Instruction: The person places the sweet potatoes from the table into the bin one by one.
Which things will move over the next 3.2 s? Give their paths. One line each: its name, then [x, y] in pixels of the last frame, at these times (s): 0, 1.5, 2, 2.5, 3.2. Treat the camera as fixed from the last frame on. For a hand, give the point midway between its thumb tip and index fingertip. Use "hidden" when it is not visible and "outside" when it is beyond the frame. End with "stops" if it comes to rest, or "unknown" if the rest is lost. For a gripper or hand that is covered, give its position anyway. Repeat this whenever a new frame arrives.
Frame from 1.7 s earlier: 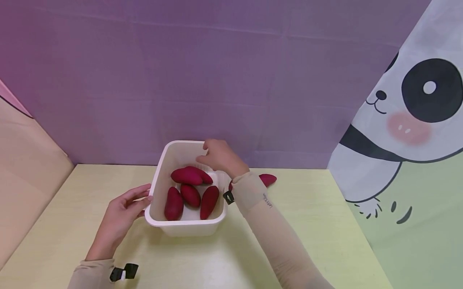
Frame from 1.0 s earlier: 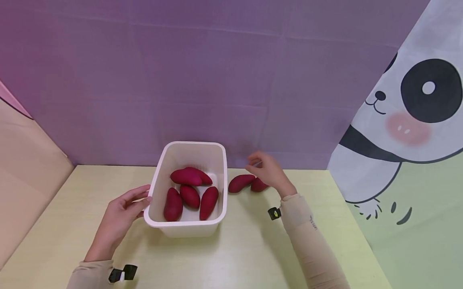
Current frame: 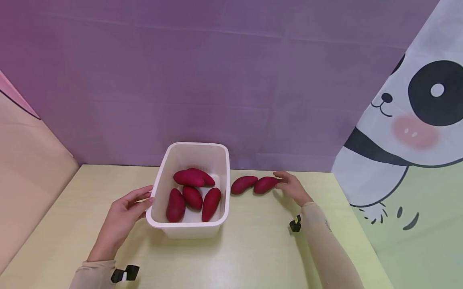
purple-red sweet potato: [266, 185] [268, 180] [262, 173] [245, 160] [202, 151]
right hand: [267, 178] [271, 181] [268, 174] [252, 161] [207, 149]

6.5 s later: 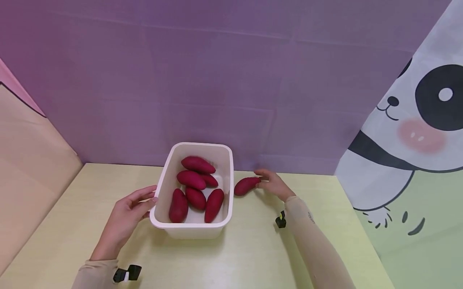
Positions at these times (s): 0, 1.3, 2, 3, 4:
purple-red sweet potato: [247, 185] [249, 187] [252, 166] [223, 150] [186, 199]
right hand: [249, 177] [253, 185] [258, 166] [231, 145] [185, 181]

